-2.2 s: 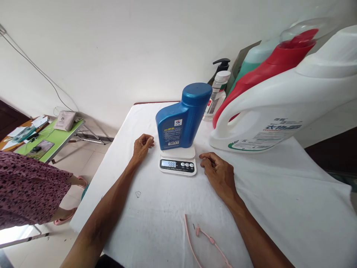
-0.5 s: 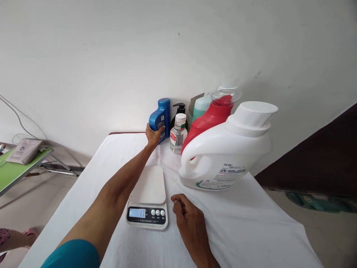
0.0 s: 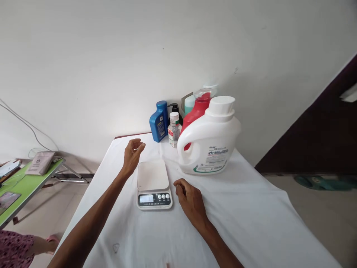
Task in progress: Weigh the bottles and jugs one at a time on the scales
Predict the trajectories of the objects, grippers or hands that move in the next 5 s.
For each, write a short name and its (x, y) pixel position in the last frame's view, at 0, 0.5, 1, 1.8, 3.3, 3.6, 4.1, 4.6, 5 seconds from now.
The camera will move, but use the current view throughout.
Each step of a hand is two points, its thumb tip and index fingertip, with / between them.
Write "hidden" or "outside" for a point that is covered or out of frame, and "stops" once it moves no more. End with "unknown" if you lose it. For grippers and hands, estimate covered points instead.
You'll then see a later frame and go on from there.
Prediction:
white detergent jug: (211, 141) (209, 142) (215, 134) (145, 154) (139, 148) stops
left hand: (147, 142)/(142, 140) (202, 144)/(189, 142) (216, 129)/(198, 135) (131, 151)/(121, 161) (121, 171)/(123, 182) stops
right hand: (179, 184)/(175, 189) (180, 186)/(175, 189) (184, 186)/(182, 191) (181, 188)/(177, 189) (179, 190)/(173, 189) stops

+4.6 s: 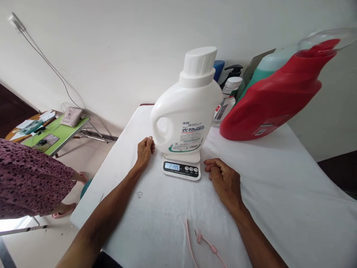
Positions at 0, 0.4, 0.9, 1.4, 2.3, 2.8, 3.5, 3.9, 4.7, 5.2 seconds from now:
white detergent jug: (187, 109) (187, 109) (189, 113) (177, 96) (149, 88) stops
red detergent jug: (273, 99) (273, 99) (273, 99) (273, 99) (273, 99) (273, 99) (277, 103) (240, 95) (189, 120) (190, 118)
left hand: (153, 135)/(152, 147) (151, 134)/(153, 146) (169, 112)/(165, 118) (163, 89)/(158, 102) (136, 79)/(134, 92) (241, 109)/(225, 99) (293, 89)/(260, 106) (244, 84)/(200, 110) (181, 122)/(163, 135) (146, 111)/(155, 127)

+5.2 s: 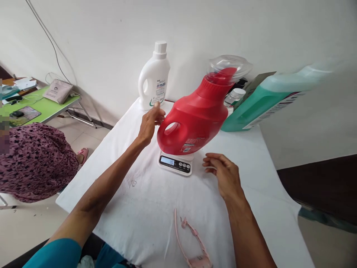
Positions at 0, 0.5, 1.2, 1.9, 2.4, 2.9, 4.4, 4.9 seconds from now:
red detergent jug: (194, 119) (194, 119) (194, 119) (194, 119) (194, 119) (198, 123) hidden (184, 80)
left hand: (159, 101)/(163, 119) (147, 120)/(154, 135) (152, 118)/(152, 134) (156, 122)/(153, 132) (155, 120)/(153, 133) (184, 111)/(174, 120) unknown
right hand: (209, 158)/(205, 155) (206, 147)/(202, 148) (203, 146)/(199, 149) (204, 147)/(199, 150) (203, 146)/(199, 150) (203, 147)/(199, 151) (205, 144)/(198, 148) (207, 145)/(198, 149)

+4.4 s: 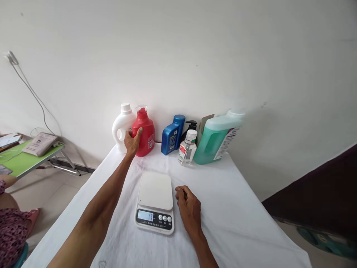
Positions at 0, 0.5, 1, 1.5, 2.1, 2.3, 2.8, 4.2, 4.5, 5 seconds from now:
blue motor oil bottle: (172, 136) (174, 135) (170, 136) (156, 154) (157, 171) stops

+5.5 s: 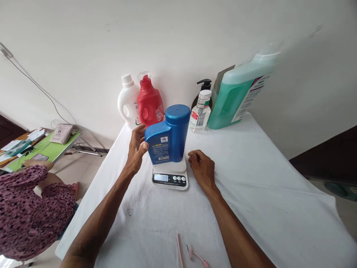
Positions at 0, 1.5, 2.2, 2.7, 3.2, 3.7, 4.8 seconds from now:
blue motor oil bottle: (167, 138) (121, 129) (128, 123) stops
small clear bottle with white cap: (200, 112) (200, 112) (200, 112) (201, 111) (183, 123) (162, 137) (167, 139)
left hand: (145, 142)/(147, 126) (125, 131)/(118, 129) (131, 125)/(115, 122) (209, 118)/(193, 106) unknown

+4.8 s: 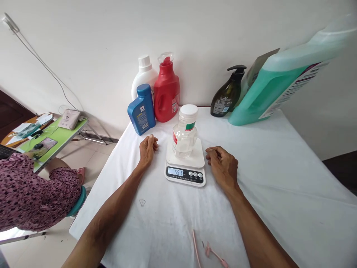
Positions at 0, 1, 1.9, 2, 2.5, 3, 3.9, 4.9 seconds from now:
small clear bottle with white cap: (185, 132) (185, 132) (185, 132) (185, 132) (185, 132) (183, 132) (153, 117) (166, 113)
left hand: (152, 132)/(157, 142) (159, 139)/(158, 144) (159, 139)/(158, 144) (159, 139)/(158, 144) (169, 139)/(164, 132) (195, 145)/(179, 134) (164, 122)/(151, 120) unknown

